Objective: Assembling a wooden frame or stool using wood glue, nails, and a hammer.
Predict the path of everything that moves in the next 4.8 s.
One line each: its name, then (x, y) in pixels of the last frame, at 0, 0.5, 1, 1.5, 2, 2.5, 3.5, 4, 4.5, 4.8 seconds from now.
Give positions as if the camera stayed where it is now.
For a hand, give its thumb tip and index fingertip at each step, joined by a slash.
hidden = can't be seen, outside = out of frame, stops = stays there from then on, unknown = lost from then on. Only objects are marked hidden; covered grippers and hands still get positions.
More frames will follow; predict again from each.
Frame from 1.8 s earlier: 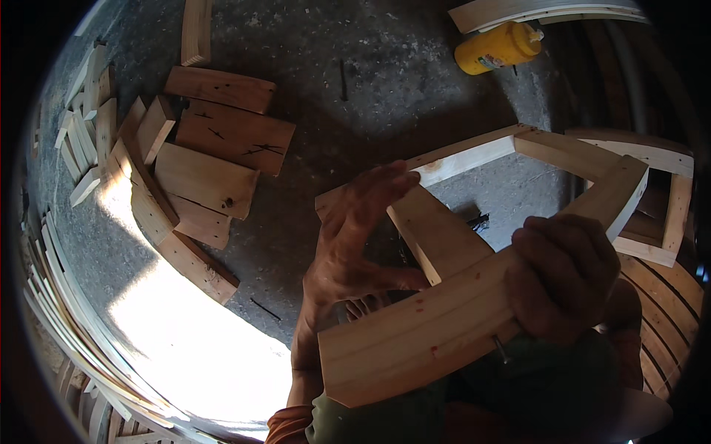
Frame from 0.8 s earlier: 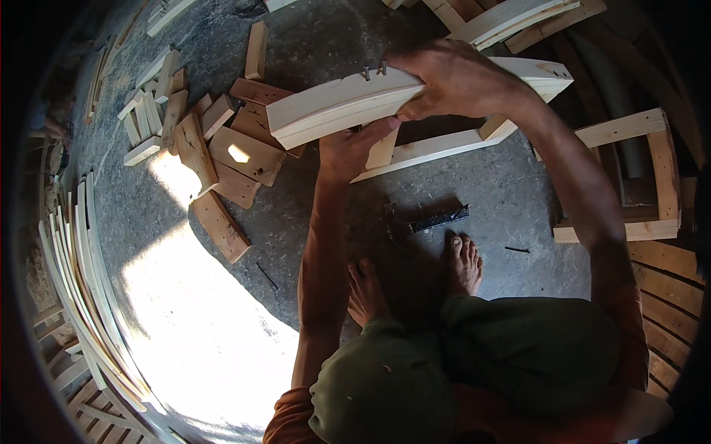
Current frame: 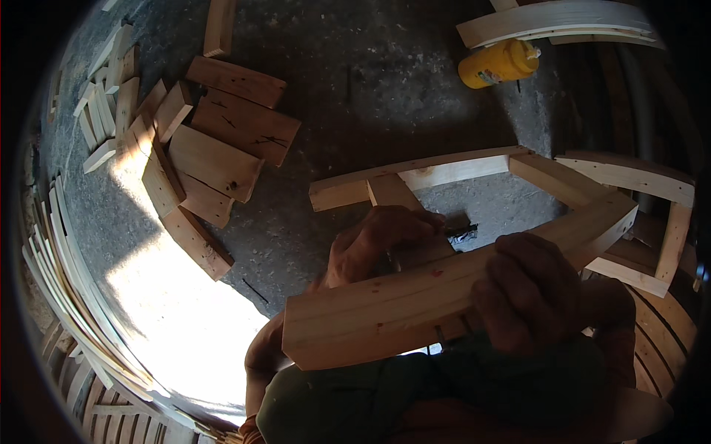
curved wooden frame: (467, 277) (466, 272) (466, 268) (483, 252) (473, 257) (479, 250) (510, 118) (484, 130) (481, 148) (481, 136)
left hand: (437, 283)/(428, 227) (437, 270)/(431, 243) (444, 275)/(435, 248) (444, 275)/(428, 247) (445, 263)/(425, 235) (432, 273)/(421, 247) (347, 141)/(343, 116) (402, 133)/(385, 86) (408, 144)/(396, 99) (408, 137)/(394, 89)
right hand: (465, 290)/(475, 271) (475, 296)/(484, 279) (479, 290)/(481, 277) (471, 286)/(470, 284) (482, 284)/(474, 274) (473, 275)/(474, 268) (427, 192)/(435, 133) (427, 146)/(442, 74) (427, 172)/(454, 114) (418, 147)/(434, 92)

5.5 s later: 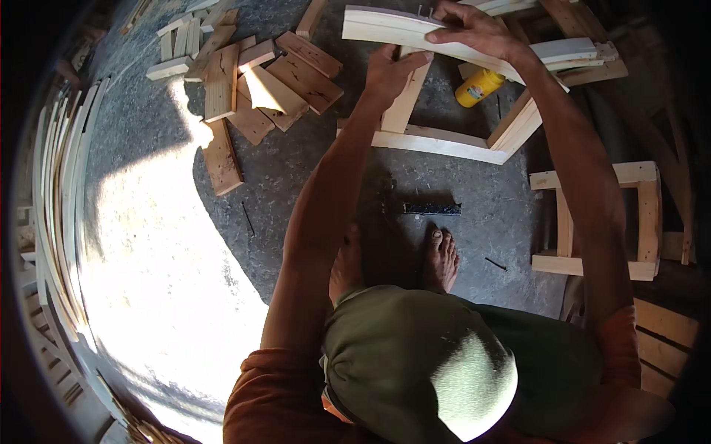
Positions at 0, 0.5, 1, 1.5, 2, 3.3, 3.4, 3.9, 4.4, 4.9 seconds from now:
curved wooden frame: (467, 55) (462, 54) (454, 40) (441, 51) (457, 72) (482, 147) (482, 147) (475, 136) (475, 111) (469, 104)
claw hammer with black handle: (422, 209) (422, 209) (422, 209) (422, 209) (422, 209) hidden hidden hidden (413, 210) (571, 166)
left hand: (430, 58)/(423, 45) (444, 51)/(431, 39) (431, 55)/(407, 39) outside (411, 75)/(413, 49) (410, 123)/(411, 113) (409, 124)/(411, 114) (407, 124)/(415, 95) (397, 117)/(399, 86) (405, 106)/(405, 82)
right hand: (429, 42)/(438, 27) (441, 23)/(447, 22) (436, 10)/(439, 11) (437, 19)/(442, 16) (433, 66)/(452, 41) (427, 151)/(420, 125) (427, 151)/(420, 126) (429, 142)/(419, 113) (425, 225)/(429, 205) (495, 180)/(513, 186)

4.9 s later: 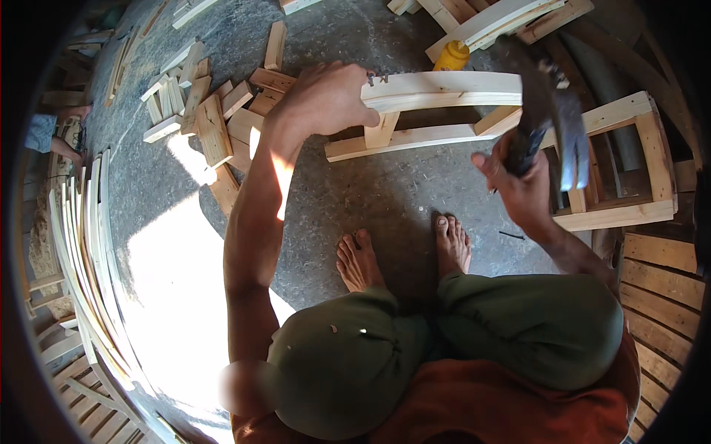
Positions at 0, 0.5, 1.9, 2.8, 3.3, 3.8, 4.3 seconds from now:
curved wooden frame: (428, 94) (411, 88) (380, 57) (430, 104) (431, 101) (422, 111) (419, 111)
claw hammer with black handle: (539, 128) (414, 26) outside (406, 31) (410, 32) stops
left hand: (368, 116)/(364, 93) (378, 99)/(371, 67) (378, 69)/(358, 51) (377, 125)/(370, 99) (361, 144)/(355, 113) (384, 139)/(373, 119) (392, 139)/(382, 117)
right hand: (469, 161)/(490, 161) (409, 63)/(430, 55) (417, 2)/outside (412, 90)/(430, 77) stops

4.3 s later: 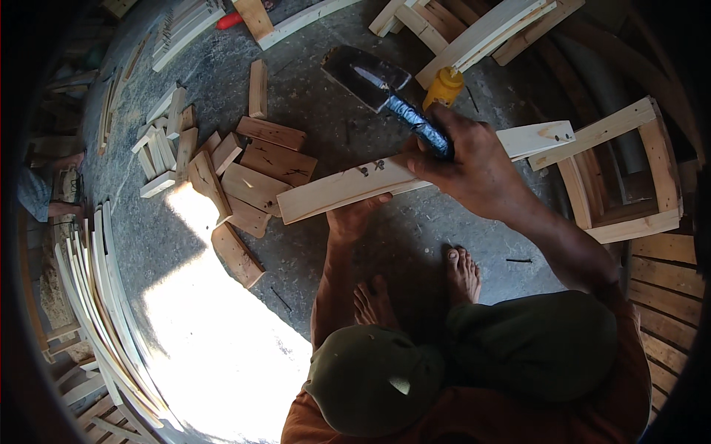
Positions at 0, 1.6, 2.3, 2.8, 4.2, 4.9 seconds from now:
curved wooden frame: (417, 172) (421, 160) (417, 163) (426, 159) (421, 147) (419, 146)
claw hammer with black handle: (400, 108) (449, 180) (519, 155) (460, 158) (494, 108) (595, 120)
left hand: (391, 199)/(377, 174) (388, 181)/(383, 171) (393, 186)/(386, 177) (399, 192)/(393, 176) (392, 179)/(384, 164) (389, 175)/(384, 163)
right hand: (411, 159)/(431, 136) (476, 221)/(485, 186) (493, 204)/(507, 163) (496, 193)/(508, 169) (494, 175)/(510, 143) (464, 175)/(485, 138)

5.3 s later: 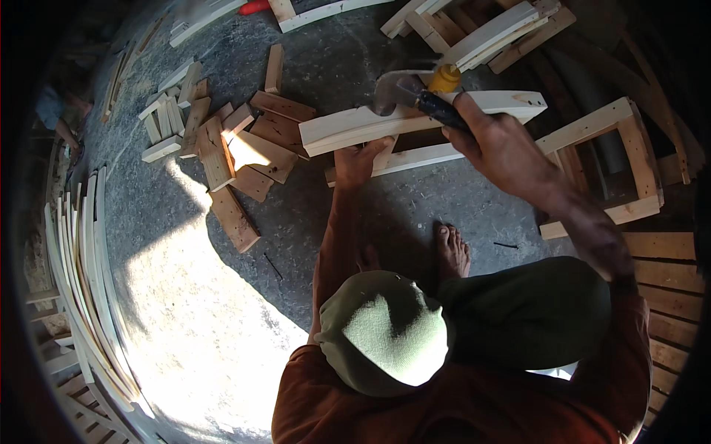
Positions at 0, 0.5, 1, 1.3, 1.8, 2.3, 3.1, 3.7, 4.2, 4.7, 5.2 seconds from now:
curved wooden frame: (417, 124) (421, 110) (451, 105) (461, 111) (469, 114) (455, 108) (457, 138) (433, 141) (428, 143) (395, 117) (418, 146)
claw hammer with black handle: (422, 102) (498, 166) (469, 234) (469, 234) (469, 234) (457, 230) (511, 223) (523, 158) (514, 155) (506, 152) (510, 170)
long dark nail: (505, 244) (499, 246) (494, 247) (524, 204) (523, 153) (510, 72) (515, 126) (518, 116) (517, 114) (482, 82) (493, 128)
left hand: (390, 139)/(384, 126) (368, 139)/(358, 124) (384, 143)/(373, 89) (445, 124)/(435, 78) (465, 99)/(473, 77) (479, 71)/(463, 67) (486, 127)/(472, 120) (485, 121)/(483, 111) (486, 117)/(484, 109) (464, 84)/(458, 78) (477, 147)/(454, 127)
right hand: (449, 117)/(461, 97) (493, 195)/(503, 187) (490, 252)/(495, 242) (515, 214)/(518, 209) (479, 113)/(481, 98) (452, 245)/(456, 225) (505, 218)/(509, 211) (511, 143)/(524, 111) (498, 143)/(513, 112) (494, 133)/(507, 109) (500, 154)/(510, 128)

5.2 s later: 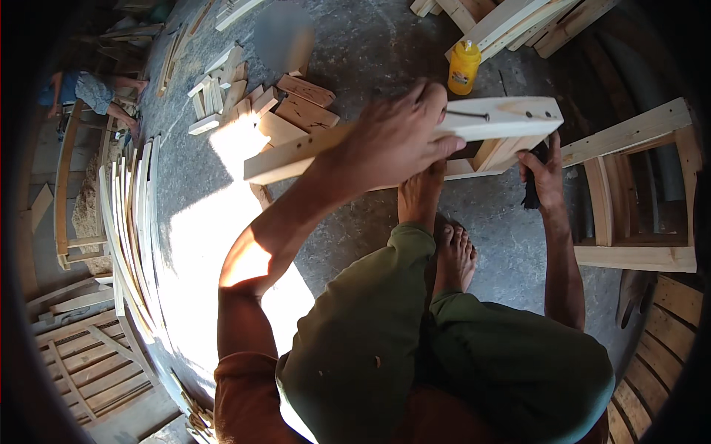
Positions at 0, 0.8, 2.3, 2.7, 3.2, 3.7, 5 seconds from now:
curved wooden frame: (422, 133) (419, 260) (416, 173) (374, 119) (371, 121) (367, 119) (348, 117)
claw hammer with black handle: (533, 172) (550, 185) (528, 168) (492, 150) (494, 149) (508, 165) (504, 227)
long dark nail: (467, 114) hidden (329, 210) (277, 149) (294, 139) (311, 129) (257, 165)
left hand: (458, 138)/(429, 113) (346, 271)/(332, 254) (339, 206)/(323, 182) (292, 155)/(275, 136) (303, 156)/(276, 141) (323, 154)/(294, 125) (276, 149)/(282, 148)
right hand: (521, 151)/(542, 121) (414, 208)/(408, 184) (514, 180)/(537, 145) (475, 145)/(497, 107) (475, 147)/(497, 108) (497, 167)/(515, 139) (445, 126)/(450, 98)

